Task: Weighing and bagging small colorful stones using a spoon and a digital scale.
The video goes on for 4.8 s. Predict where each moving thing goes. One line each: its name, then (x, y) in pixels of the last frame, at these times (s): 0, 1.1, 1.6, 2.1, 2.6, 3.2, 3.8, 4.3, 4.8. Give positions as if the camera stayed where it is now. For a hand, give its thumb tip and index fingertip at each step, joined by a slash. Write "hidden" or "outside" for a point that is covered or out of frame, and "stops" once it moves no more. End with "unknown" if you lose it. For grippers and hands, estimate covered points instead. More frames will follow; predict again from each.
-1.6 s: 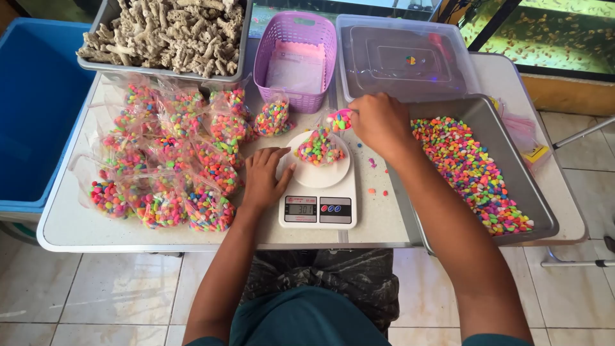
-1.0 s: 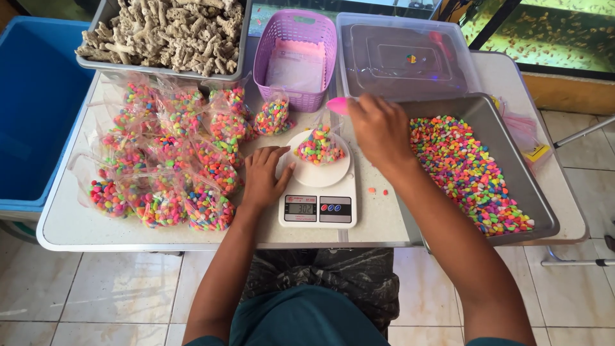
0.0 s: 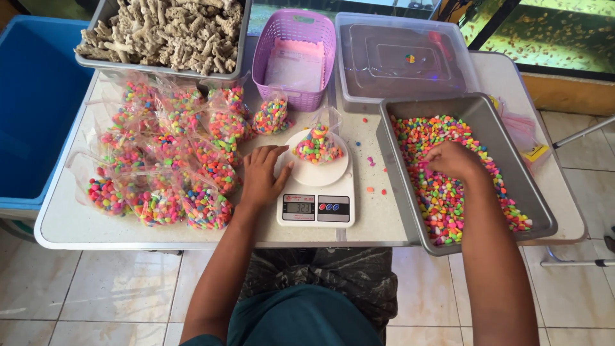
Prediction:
pink plastic spoon: (426, 164) (422, 157) (409, 125) (346, 112) (332, 109) (419, 108) (436, 148) (428, 152) (422, 151)
right hand: (429, 169)/(424, 165) (431, 157)/(429, 149) (418, 125)/(416, 116) (359, 111)/(352, 106) (346, 110)/(345, 112) (434, 112)/(429, 97) (444, 154)/(438, 143) (433, 159)/(430, 151) (426, 150)/(424, 142)

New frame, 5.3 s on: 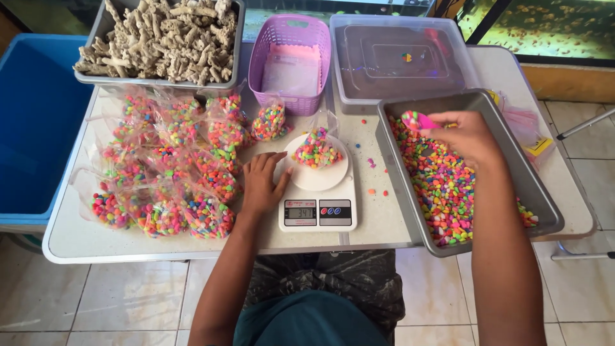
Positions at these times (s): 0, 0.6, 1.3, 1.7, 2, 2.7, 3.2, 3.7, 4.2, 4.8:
pink plastic spoon: (420, 121) (347, 114) (330, 107) (398, 104) (440, 131) (420, 145) (415, 158) (422, 151) (432, 144) (415, 129)
right hand: (426, 132)/(432, 115) (359, 123)/(352, 105) (350, 112)/(338, 106) (408, 116)/(404, 98) (441, 136)/(446, 132) (428, 146)/(423, 142) (419, 160)/(417, 158) (427, 150)/(424, 144) (437, 146)/(435, 139) (423, 130)/(420, 124)

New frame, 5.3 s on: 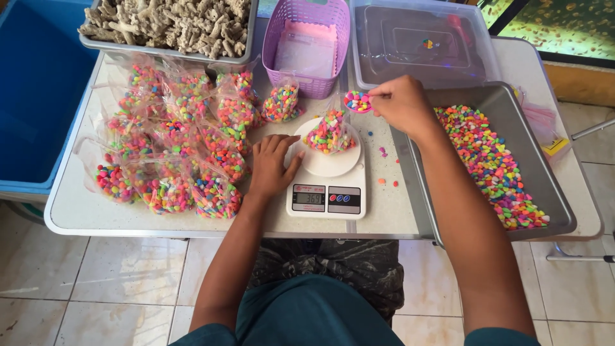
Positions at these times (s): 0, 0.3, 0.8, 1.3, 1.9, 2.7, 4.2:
pink plastic spoon: (361, 101) (361, 103) (350, 102) (352, 92) (391, 92) (380, 104) (402, 100)
clear bag of colorful stones: (330, 134) (330, 134) (330, 134) (330, 134) (330, 134) (329, 128) (333, 120)
left hand: (302, 154)/(298, 138) (303, 153)/(299, 138) (302, 153)/(299, 138) (302, 154)/(299, 138) (302, 154)/(299, 138) (331, 153)/(309, 105) (342, 133)/(333, 111)
right hand: (375, 101)/(370, 94) (376, 99)/(368, 100) (366, 95)/(368, 104) (370, 91)/(356, 89) (376, 97)/(383, 90) (357, 111)/(372, 121) (373, 105)/(377, 100)

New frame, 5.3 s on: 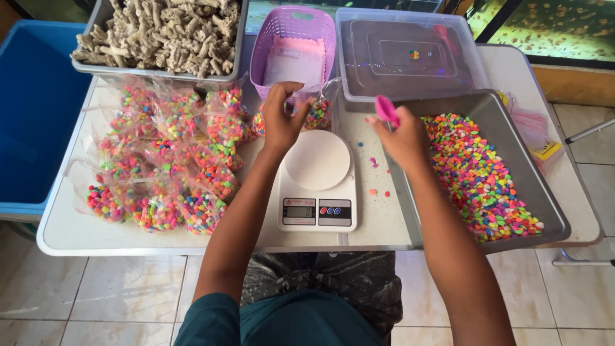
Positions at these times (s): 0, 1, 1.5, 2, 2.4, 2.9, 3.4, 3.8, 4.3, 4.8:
pink plastic spoon: (387, 111) (402, 129) (417, 135) stops
empty clear plastic bag: hidden hidden hidden (295, 88) (295, 83) (296, 51) (327, 154) (329, 151) (343, 150) (346, 150)
left hand: (314, 100)/(300, 89) (283, 130)/(278, 124) (286, 77)/(275, 66) (289, 110)/(268, 82) (269, 83)/(269, 64) (283, 29)/(266, 9) (298, 131)/(287, 121) (291, 136)/(279, 127) (368, 172)/(349, 142) (347, 161)/(348, 140)
right hand: (370, 122)/(388, 130) (403, 129)/(410, 138) (378, 150)/(394, 149) (379, 165)/(401, 160) (378, 162)/(401, 153) (384, 134)/(399, 112) (365, 139)/(362, 139) (365, 135)/(366, 141) (358, 136)/(357, 139) (353, 142)/(351, 144)

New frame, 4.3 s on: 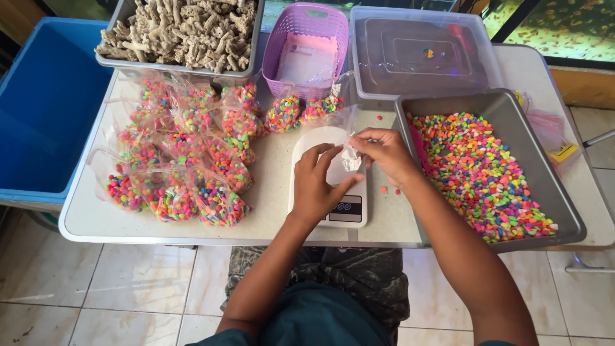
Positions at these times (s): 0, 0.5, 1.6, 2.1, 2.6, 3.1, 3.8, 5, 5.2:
left hand: (361, 177)/(342, 146) (340, 165)/(341, 144) (318, 155)/(326, 157) (311, 150)/(316, 152) (294, 148)/(290, 146) (298, 155)/(308, 153) (313, 160)/(310, 149) (316, 160)/(310, 153) (317, 165)/(309, 155)
right hand: (352, 140)/(351, 143) (347, 146)/(345, 148) (353, 144)/(368, 142) (355, 147)/(364, 139) (357, 142)/(361, 136) (353, 143)/(350, 137) (351, 160)/(346, 144) (354, 152)/(345, 139) (353, 151)/(344, 139)

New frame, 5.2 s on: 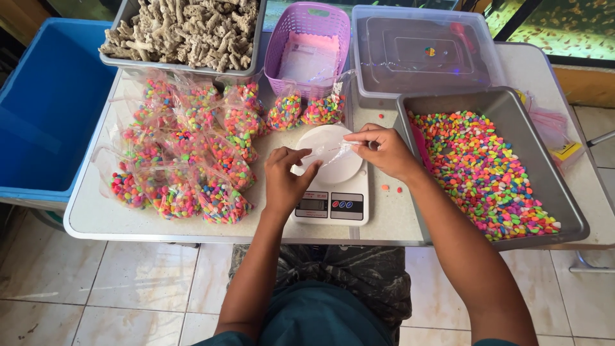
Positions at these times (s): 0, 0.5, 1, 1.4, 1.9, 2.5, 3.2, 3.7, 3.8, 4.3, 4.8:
empty clear plastic bag: (330, 154) (331, 152) (331, 152) (330, 148) (327, 140) (323, 142) (323, 140) (321, 138) stops
left hand: (318, 162)/(310, 152) (315, 158)/(311, 158) (319, 155)/(315, 159) (320, 156)/(316, 159) (317, 154)/(312, 156) (307, 150)/(303, 152) (295, 156)/(303, 151) (296, 149)/(297, 145) (296, 150)/(298, 143) (301, 153)/(301, 143) (295, 150)/(302, 142)
right hand: (354, 149)/(345, 136) (353, 149)/(345, 137) (346, 159)/(343, 143) (346, 153)/(343, 147) (349, 140)/(344, 144) (339, 142)/(344, 143) (350, 136)/(351, 149) (352, 135)/(349, 143) (352, 135)/(348, 139) (356, 135)/(350, 138) (359, 134)/(356, 138)

